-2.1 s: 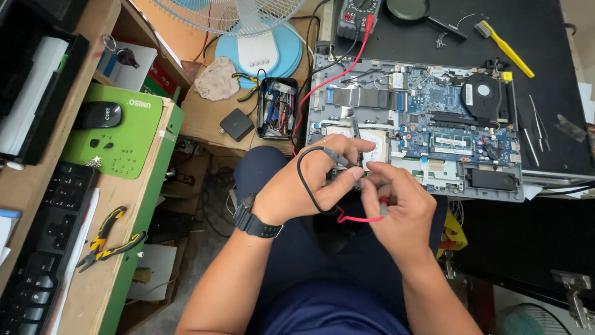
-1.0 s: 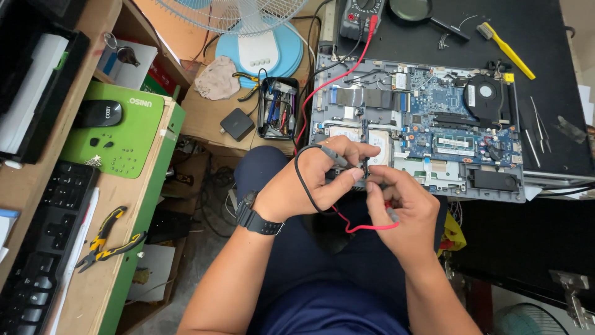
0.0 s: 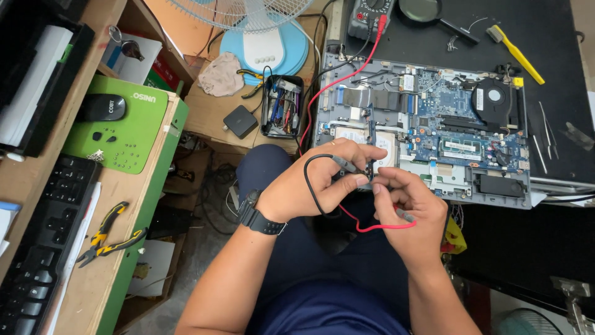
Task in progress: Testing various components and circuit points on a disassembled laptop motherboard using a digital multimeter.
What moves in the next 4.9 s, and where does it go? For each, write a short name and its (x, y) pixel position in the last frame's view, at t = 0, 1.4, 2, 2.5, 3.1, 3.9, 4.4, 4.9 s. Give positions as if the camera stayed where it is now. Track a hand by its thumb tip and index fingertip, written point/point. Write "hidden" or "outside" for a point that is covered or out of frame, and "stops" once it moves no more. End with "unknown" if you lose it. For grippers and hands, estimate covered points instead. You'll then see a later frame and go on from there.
red multimeter probe: (402, 212) (400, 214) (457, 192) (430, 155) (415, 152) (398, 127) (399, 130) (433, 138)
small narrow blue circuit board: (372, 146) (371, 144) (379, 144) (388, 140) (386, 135) (386, 134) (385, 132) (381, 141)
left hand: (365, 175)/(360, 174) (367, 176)/(362, 172) (370, 177)/(366, 174) (378, 176)/(370, 176) (378, 172)/(370, 172) (378, 172)/(372, 173) (378, 172)/(371, 173) (372, 175)/(366, 175)
right hand: (381, 187)/(381, 170) (381, 186)/(380, 172) (532, 191)/(433, 151) (412, 156)/(415, 145) (403, 152)/(397, 143) (379, 131)/(375, 125) (383, 129)/(373, 123) (436, 158)/(424, 115)

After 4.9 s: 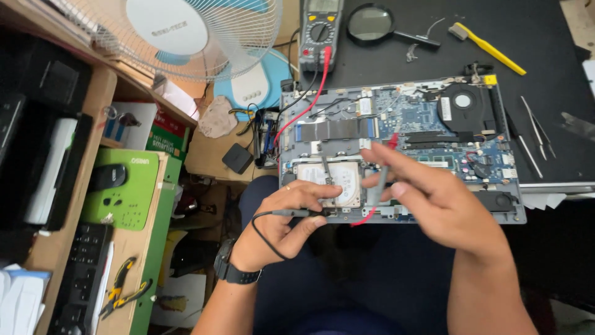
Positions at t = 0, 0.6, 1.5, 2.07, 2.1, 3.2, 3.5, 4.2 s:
red multimeter probe: (387, 166) (397, 165) (394, 169) (393, 169) (393, 169) (370, 181) (361, 176) (353, 172)
right hand: (394, 185)/(373, 143) (400, 174)/(387, 148) (397, 178)/(383, 154) (395, 177)/(382, 153) (395, 177)/(382, 153) (373, 185)/(357, 167) (368, 181)/(356, 165) (361, 179)/(345, 162)

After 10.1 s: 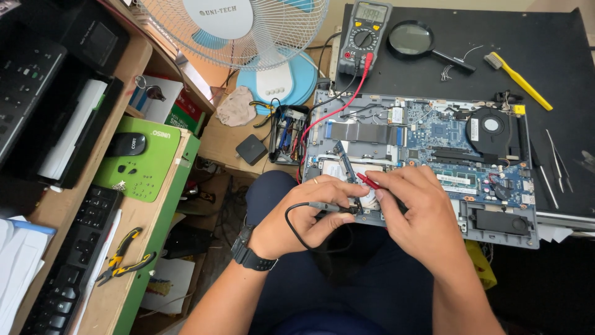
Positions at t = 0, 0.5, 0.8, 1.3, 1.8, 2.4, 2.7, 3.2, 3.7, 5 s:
red multimeter probe: (375, 185) (377, 190) (378, 192) (377, 191) (371, 183) (375, 186) (374, 185) (381, 189) (363, 165) (400, 175)
black and grey multimeter probe: (327, 207) (327, 206) (327, 207) (327, 211) (330, 211) (330, 210) (329, 209) (327, 209) (322, 211) (259, 192)
small narrow blue circuit board: (349, 172) (349, 173) (350, 173) (358, 181) (363, 182) (363, 182) (363, 184) (356, 176) (339, 180) (370, 198)
left hand: (352, 217)/(344, 212) (352, 217)/(345, 211) (352, 216)/(345, 212) (358, 217)/(351, 214) (363, 219)/(354, 213) (362, 219)/(357, 211) (361, 218)/(355, 211) (361, 218)/(350, 210) (346, 224)/(338, 217) (265, 209)/(277, 171)
right hand: (381, 191)/(368, 175) (382, 195)/(369, 180) (384, 197)/(369, 182) (383, 197)/(371, 181) (381, 189)/(366, 174) (385, 191)/(368, 177) (384, 191)/(369, 177) (367, 189)/(365, 174) (347, 169)/(341, 154) (389, 179)/(383, 168)

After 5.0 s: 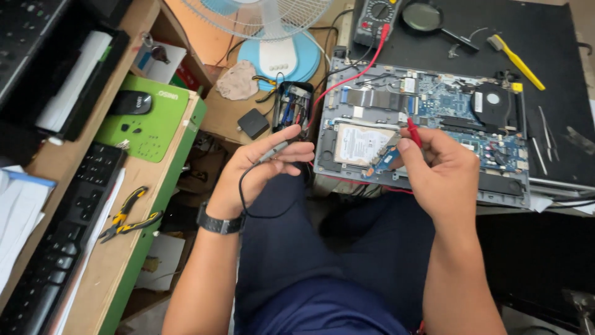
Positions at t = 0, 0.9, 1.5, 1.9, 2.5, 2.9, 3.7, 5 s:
red multimeter probe: (416, 137) (424, 187) (413, 194) (413, 196) (410, 191) (405, 190) (392, 188) (392, 187)
black and grey multimeter probe: (278, 149) (268, 126) (302, 139) (333, 167) (329, 153) (319, 147) (309, 154) (320, 155)
small narrow blue circuit board: (385, 159) (387, 174) (380, 183) (381, 181) (375, 178) (369, 176) (359, 174) (361, 174)
left hand: (283, 166)/(297, 129) (246, 136)/(252, 126) (321, 161)/(330, 151) (338, 176)/(357, 178) (341, 173)/(349, 170) (340, 169)/(346, 167) (330, 173)/(337, 164) (330, 173)/(342, 166)
right hand: (405, 141)/(400, 130) (408, 177)/(412, 171) (402, 187)/(403, 180) (402, 188)/(403, 180) (400, 186)/(400, 177) (400, 186)/(399, 178) (389, 182)/(390, 177) (388, 183)/(387, 176)

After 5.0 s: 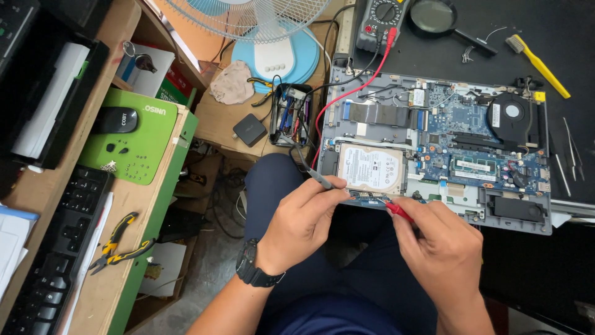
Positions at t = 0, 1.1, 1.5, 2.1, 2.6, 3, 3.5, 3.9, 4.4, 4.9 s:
red multimeter probe: (402, 213) (401, 212) (400, 211) (403, 210) (404, 219) (387, 230) (419, 237) (414, 228) (406, 220) (395, 211)
black and grey multimeter probe: (322, 181) (335, 171) (335, 167) (339, 168) (338, 165) (339, 162) (341, 172) stops
left hand: (333, 199)/(346, 193) (334, 195)/(350, 190) (339, 203)/(351, 187) (334, 200)/(350, 186) (336, 200)/(353, 183) stops
right hand: (397, 208)/(397, 201) (396, 206)/(397, 199) (396, 206)/(397, 199) (392, 210)/(398, 195) (408, 225)/(406, 212) (389, 236)/(387, 225) (397, 242)/(421, 224) (415, 233)/(429, 213) (415, 220)/(407, 213) (405, 212)/(399, 206)

